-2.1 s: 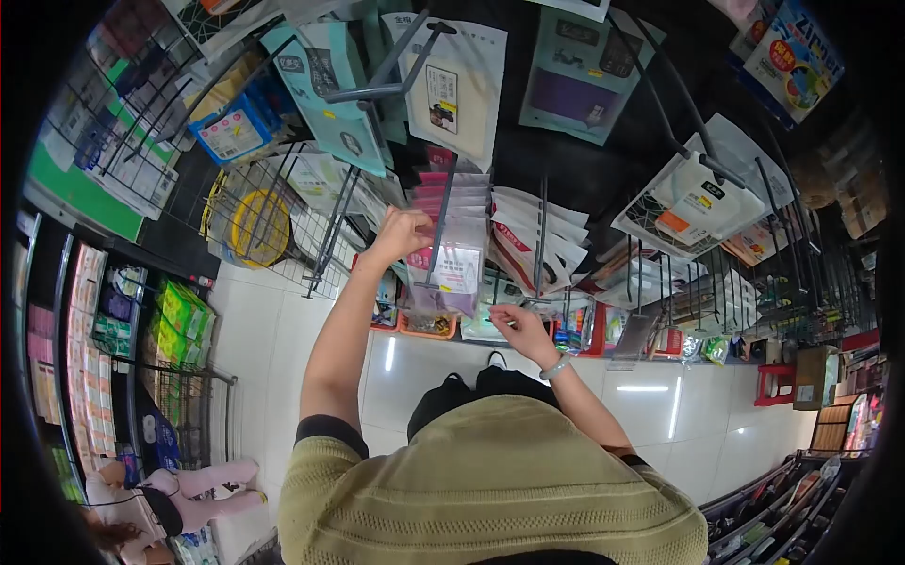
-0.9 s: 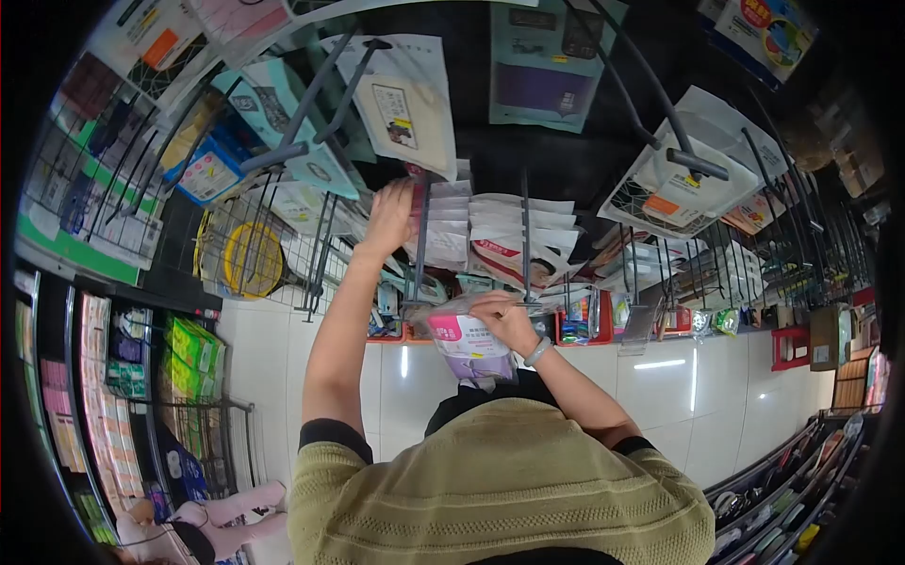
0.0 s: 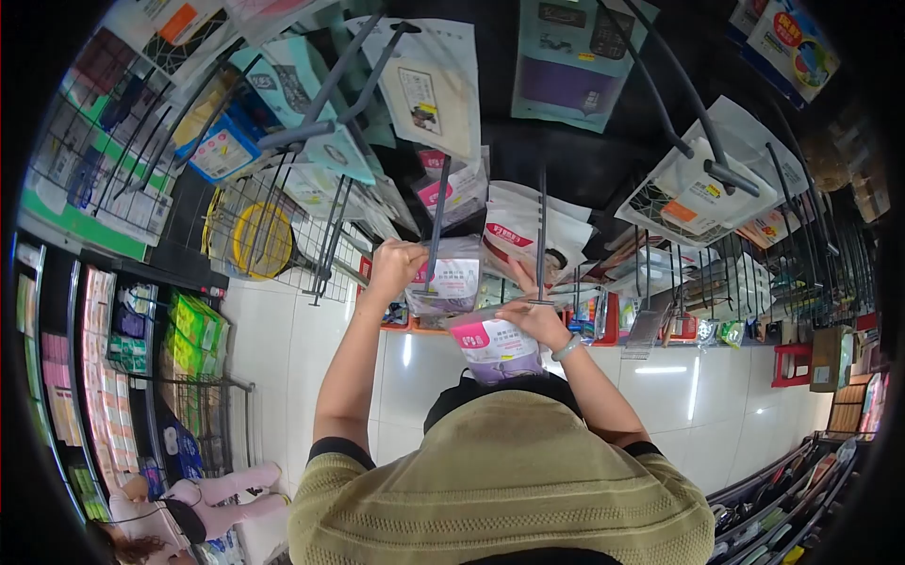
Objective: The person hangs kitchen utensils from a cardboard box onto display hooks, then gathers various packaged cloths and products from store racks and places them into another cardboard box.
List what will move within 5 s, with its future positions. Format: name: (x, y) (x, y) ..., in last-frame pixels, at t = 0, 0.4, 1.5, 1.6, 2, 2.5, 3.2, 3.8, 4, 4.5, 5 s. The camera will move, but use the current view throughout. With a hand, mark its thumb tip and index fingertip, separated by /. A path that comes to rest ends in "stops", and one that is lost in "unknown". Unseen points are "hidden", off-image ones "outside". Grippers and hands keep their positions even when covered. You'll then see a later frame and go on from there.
purple cloth pack with pink label: (495, 349) (475, 369) (529, 420) (543, 424) (617, 462) (660, 507) (731, 508) (760, 505) (777, 498) (833, 445) (856, 412)
bunch of purple cloth packs: (445, 278) (436, 302) (558, 342) (580, 348) (662, 409) (694, 477) (740, 505) hidden hidden hidden (855, 400)
red and white hair towel packs: (532, 236) (532, 236) (532, 236) (532, 236) (547, 251) (551, 311) (702, 390) (781, 402) (789, 399) (811, 383) (838, 367)
left hand: (424, 257)/(424, 254) (415, 288)/(418, 287) (514, 254)/(522, 228) (522, 239)/(534, 210) (530, 225)/(536, 215) (530, 295)/(526, 288) (726, 387)/(730, 382) (801, 397)/(802, 395) (809, 396)/(810, 393) (828, 378)/(829, 376) (852, 361)/(852, 359)
right hand: (503, 315)/(502, 305) (477, 340)/(473, 332) (553, 384)/(554, 379) (572, 392)/(574, 389) (647, 447)/(649, 445) (677, 506)/(680, 502) (730, 518)/(732, 517) (753, 526)/(753, 527) (768, 517)/(769, 517) (826, 461)/(826, 461) (855, 428)/(855, 427)

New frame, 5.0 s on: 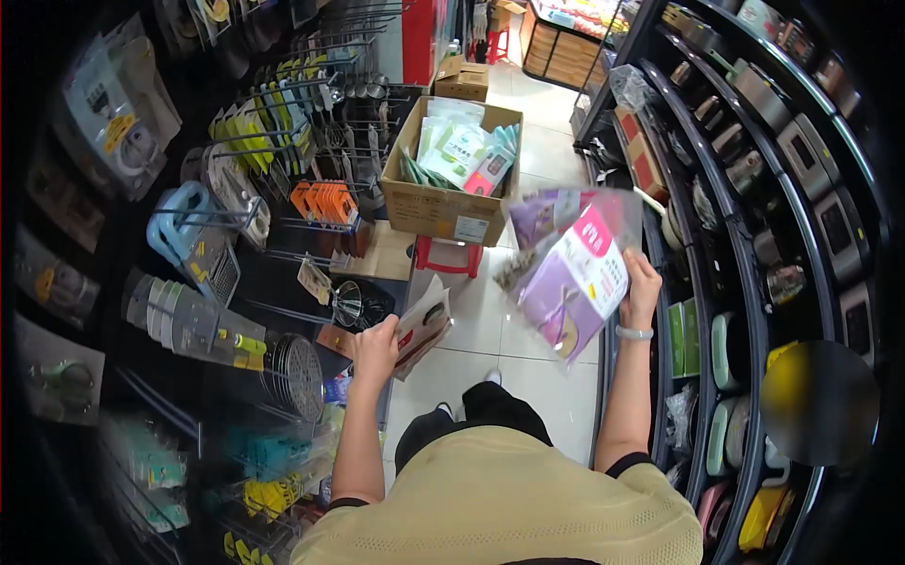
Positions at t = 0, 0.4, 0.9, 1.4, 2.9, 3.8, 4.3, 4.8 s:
purple cloth pack with pink label: (575, 280) (499, 139) (473, 140) (481, 134) (467, 127) (488, 167) hidden hidden
bunch of purple cloth packs: (542, 219) (475, 119) hidden hidden hidden hidden hidden hidden
red and white hair towel packs: (420, 328) (414, 256) (418, 175) (445, 107) (441, 131) (441, 131) hidden hidden
left hand: (397, 331)/(392, 329) (393, 244)/(390, 244) (405, 143)/(402, 142) (434, 79)/(437, 75) (461, 176)/(448, 175) (521, 422)/(522, 427) (552, 481)/(550, 482) (535, 547)/(534, 546)
right hand: (625, 256)/(622, 251) (534, 129)/(531, 130) (500, 147)/(501, 151) (504, 149)/(504, 150) (494, 139)/(509, 128) (447, 336)/(423, 332) (503, 505)/(487, 520) outside

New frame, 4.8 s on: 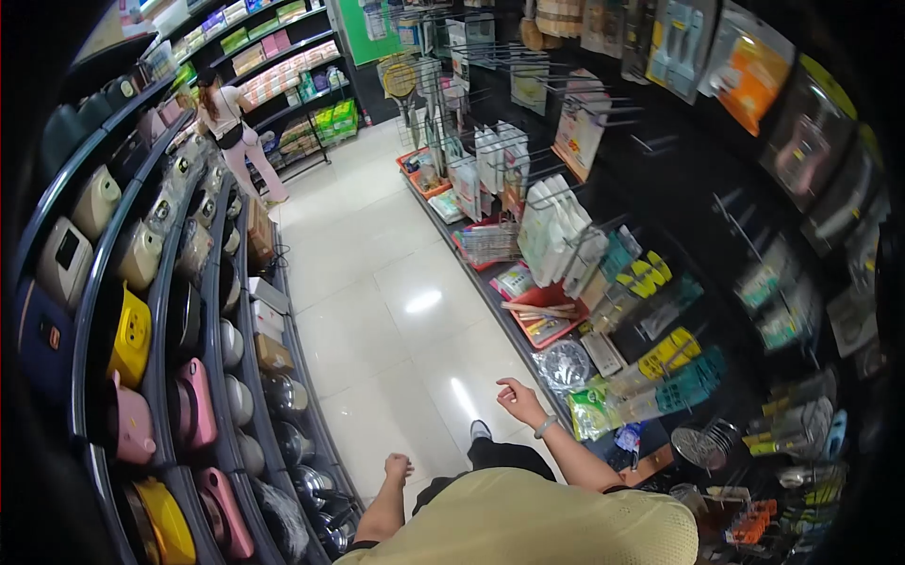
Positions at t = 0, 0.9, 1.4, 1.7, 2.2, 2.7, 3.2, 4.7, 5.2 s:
teal car towel packs: hidden hidden (431, 38) (431, 38) (431, 38) (431, 38) (427, 36) (379, 48) (358, 78)
left hand: (406, 459)/(406, 457) (345, 304)/(347, 306) (371, 222)/(372, 223) (349, 228)/(351, 230) (340, 197)/(342, 199) (331, 171)/(332, 173) (334, 160)/(335, 161) (355, 42)/(356, 37) (343, 55)/(344, 54)
right hand: (499, 399)/(499, 384) (425, 216)/(430, 206) (399, 143)/(400, 142) (384, 69)/(393, 61) (400, 35)/(417, 30) (412, 26)/(430, 14) (424, 22)/(442, 15) (376, 24)/(377, 25) (382, 24)/(391, 22)

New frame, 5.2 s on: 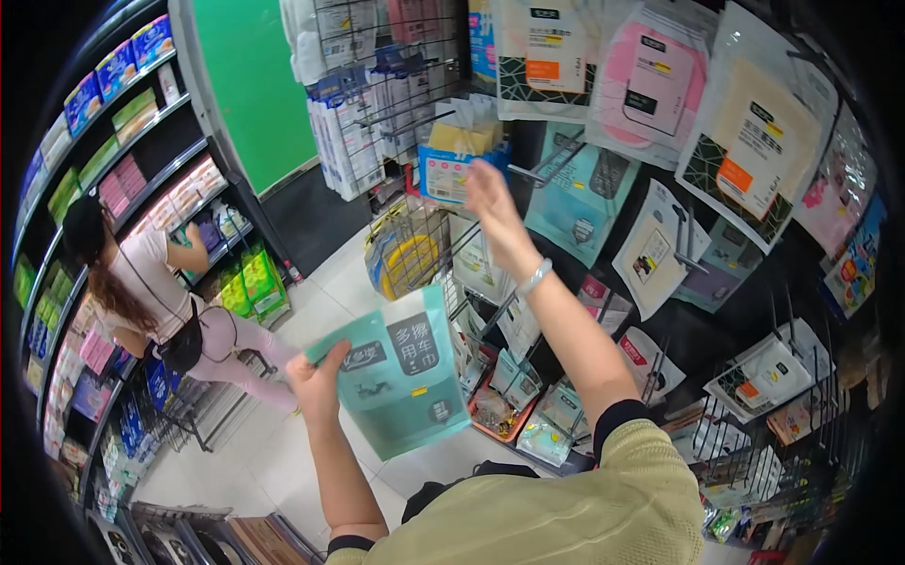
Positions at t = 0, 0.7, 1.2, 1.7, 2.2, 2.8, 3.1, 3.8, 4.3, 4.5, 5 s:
teal car towel packs: (396, 374) (356, 422) (351, 422) (355, 445) (498, 465) outside outside hidden hidden hidden hidden
blue and yellow glove packs: (458, 160) (457, 164) (404, 210) (398, 316) (583, 533) outside outside hidden hidden hidden hidden
left hand: (344, 349)/(342, 341) (311, 413)/(308, 409) (306, 412)/(304, 407) (334, 421)/(332, 418) (500, 450)/(496, 444) (721, 551)/(720, 550) (749, 557)/(749, 554) unknown
right hand: (468, 185)/(474, 162) (467, 123)/(466, 127) (404, 143)/(408, 153) (409, 287)/(408, 284) (609, 532)/(609, 526) outside outside unknown

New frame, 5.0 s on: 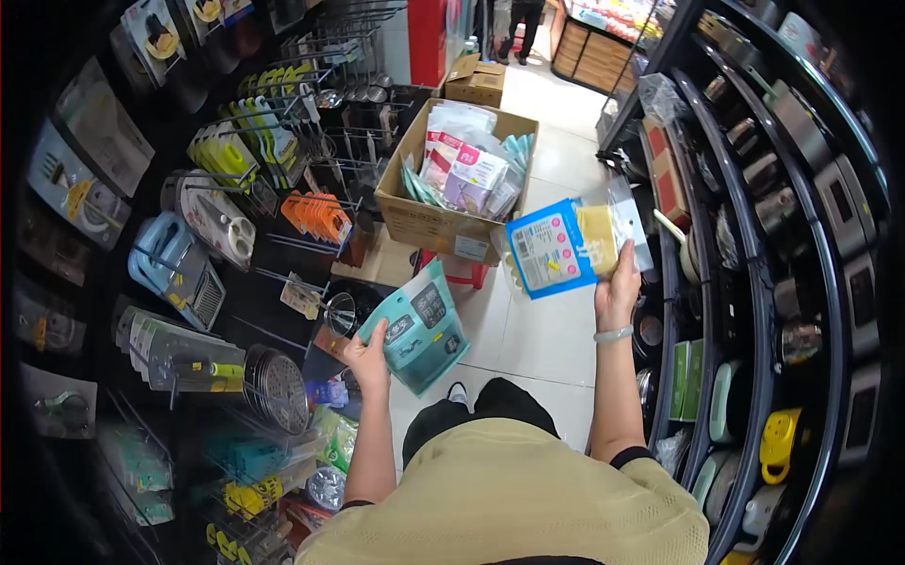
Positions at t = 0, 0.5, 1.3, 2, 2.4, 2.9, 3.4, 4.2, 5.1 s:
teal car towel packs: (416, 329) (398, 237) (461, 111) (470, 147) (463, 150) (457, 158) (454, 171) stops
blue and yellow glove packs: (573, 243) (472, 162) (442, 161) (429, 152) (429, 152) (429, 152) (429, 152) hidden hidden
left hand: (381, 323)/(381, 321) (356, 262)/(349, 259) (418, 114)/(413, 114) (466, 132)/(462, 130) (431, 158)/(418, 153) (412, 285)/(414, 285) (439, 429)/(438, 423) outside outside
right hand: (631, 242)/(616, 234) (503, 128)/(495, 131) (470, 118)/(486, 122) (473, 182)/(466, 182) (444, 197)/(442, 198) (442, 201)/(440, 191) (396, 345)/(379, 333) (408, 541)/(402, 541) outside

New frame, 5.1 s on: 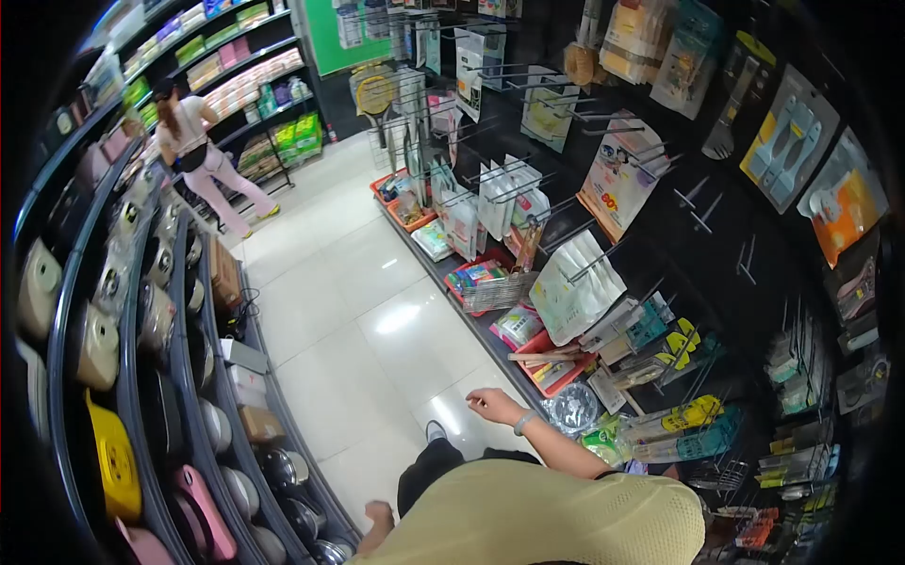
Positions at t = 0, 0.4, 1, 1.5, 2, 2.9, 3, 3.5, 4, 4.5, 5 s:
white and pale blue packs: (499, 198) (499, 198) (499, 198) (498, 194) (467, 208) (414, 230) (419, 238) (451, 328) (398, 206) (334, 168) (325, 156)
left hand: (381, 498)/(379, 502) (344, 364)/(347, 367) (335, 327)/(334, 331) (343, 278)/(343, 281) (368, 233)/(369, 237) (407, 210)/(433, 200) (410, 212)/(436, 206) (435, 299)/(474, 288) (386, 190)/(396, 176) (325, 155)/(328, 149) (315, 145)/(313, 140)
right hand: (470, 403)/(470, 398) (447, 302)/(451, 307) (484, 207)/(518, 206) (491, 195)/(510, 188) (458, 204)/(474, 203) (408, 223)/(437, 223) (413, 237)/(444, 241) (427, 336)/(476, 350) (387, 149)/(399, 131) outside outside

